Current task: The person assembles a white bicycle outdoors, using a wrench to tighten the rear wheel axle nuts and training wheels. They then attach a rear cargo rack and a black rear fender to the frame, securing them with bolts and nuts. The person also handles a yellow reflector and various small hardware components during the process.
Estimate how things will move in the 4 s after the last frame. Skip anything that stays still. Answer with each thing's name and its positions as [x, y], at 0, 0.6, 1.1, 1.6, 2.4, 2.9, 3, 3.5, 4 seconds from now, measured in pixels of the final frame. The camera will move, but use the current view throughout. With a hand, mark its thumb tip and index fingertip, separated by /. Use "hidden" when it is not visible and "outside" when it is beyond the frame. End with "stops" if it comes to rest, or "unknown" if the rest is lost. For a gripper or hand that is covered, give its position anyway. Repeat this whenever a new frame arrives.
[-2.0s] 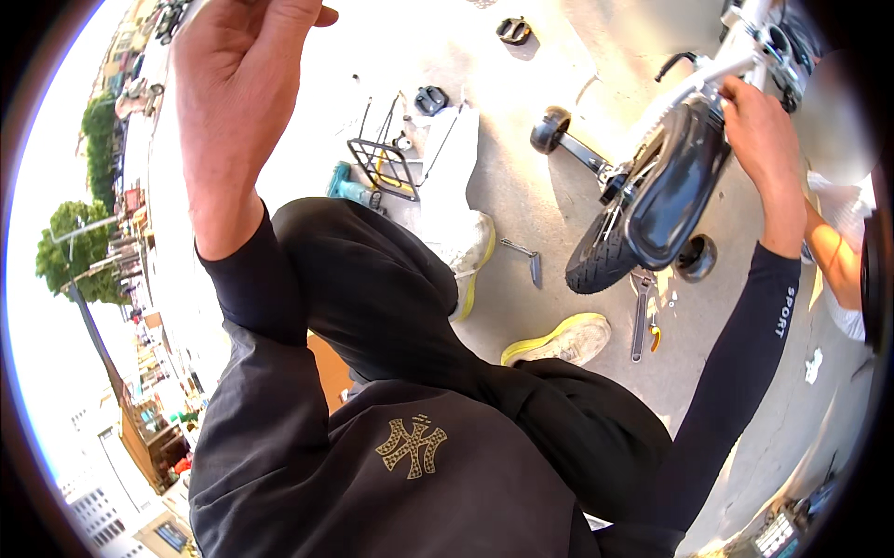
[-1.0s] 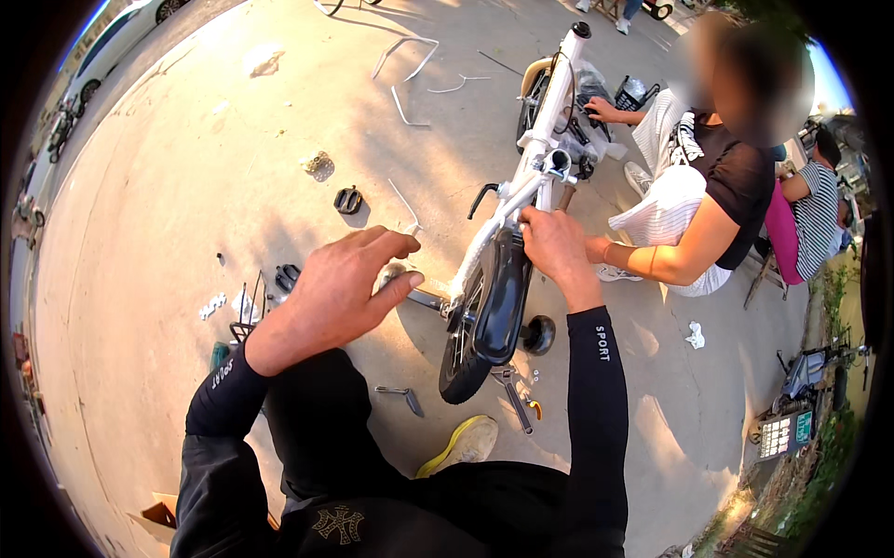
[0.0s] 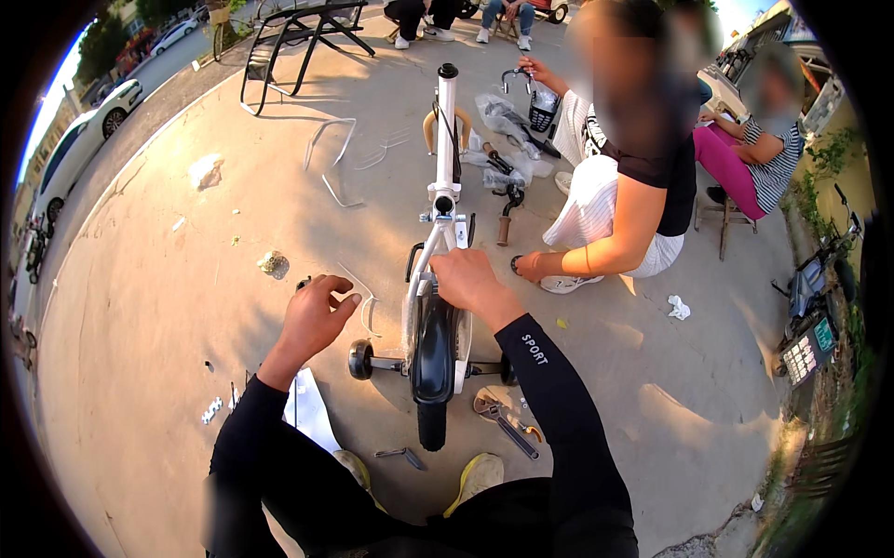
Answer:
left hand: [356, 298]/[347, 288] [361, 286]/[351, 280] [358, 286]/[349, 279] [367, 285]/[356, 279] [384, 300]/[374, 292] stops

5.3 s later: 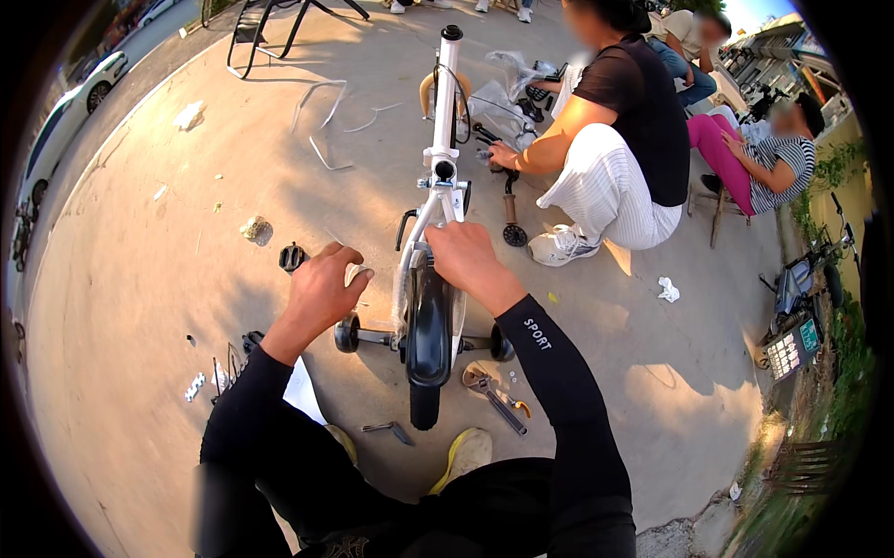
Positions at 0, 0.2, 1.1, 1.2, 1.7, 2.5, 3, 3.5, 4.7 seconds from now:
black rear fender: [429, 325] [419, 325] [435, 316] [442, 317] [435, 325] [427, 334] [435, 331] [458, 334] [465, 330]
left hand: [367, 273]/[356, 262] [360, 276]/[349, 265] [416, 266]/[406, 251] [424, 262]/[412, 245] [433, 253]/[419, 229] [429, 259]/[419, 243] [432, 259]/[423, 245] [441, 258]/[433, 240] [432, 263]/[423, 248]
right hand: [444, 249]/[439, 246] [430, 248]/[431, 247] [443, 240]/[445, 235] [445, 242]/[446, 234] [444, 248]/[446, 241] [438, 258]/[440, 254] [440, 254]/[438, 246] [454, 257]/[458, 247] [452, 252]/[458, 247]

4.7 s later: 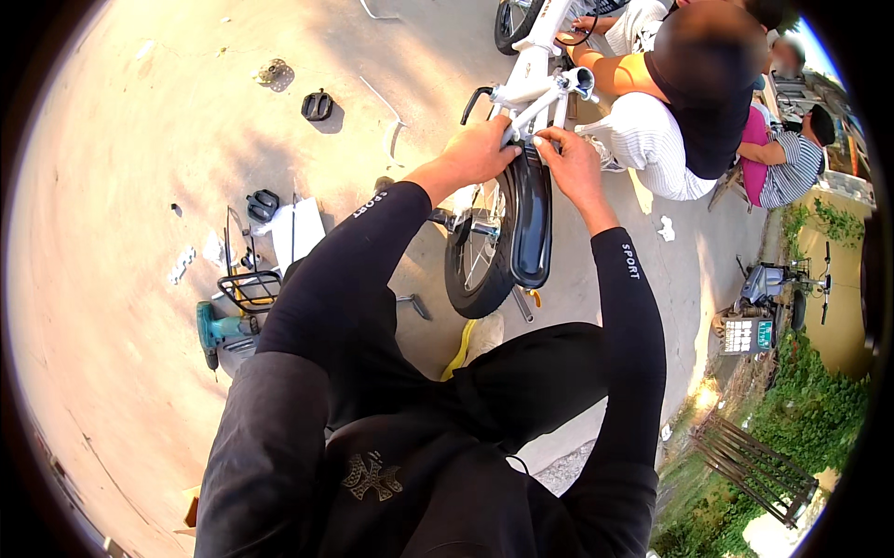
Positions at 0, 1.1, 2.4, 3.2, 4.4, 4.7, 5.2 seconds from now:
black rear fender: [529, 220] [478, 202] [490, 210] [514, 212] stops
small silver nut: hidden hidden [573, 241] [540, 137] [530, 139] stops
left hand: [513, 147]/[502, 128] [507, 125]/[507, 113] [516, 135]/[508, 120] [526, 136]/[517, 119] stops
right hand: [537, 142]/[539, 138] [534, 137]/[534, 136] [573, 240]/[569, 234] [543, 141]/[536, 131] [535, 152]/[533, 139] stops

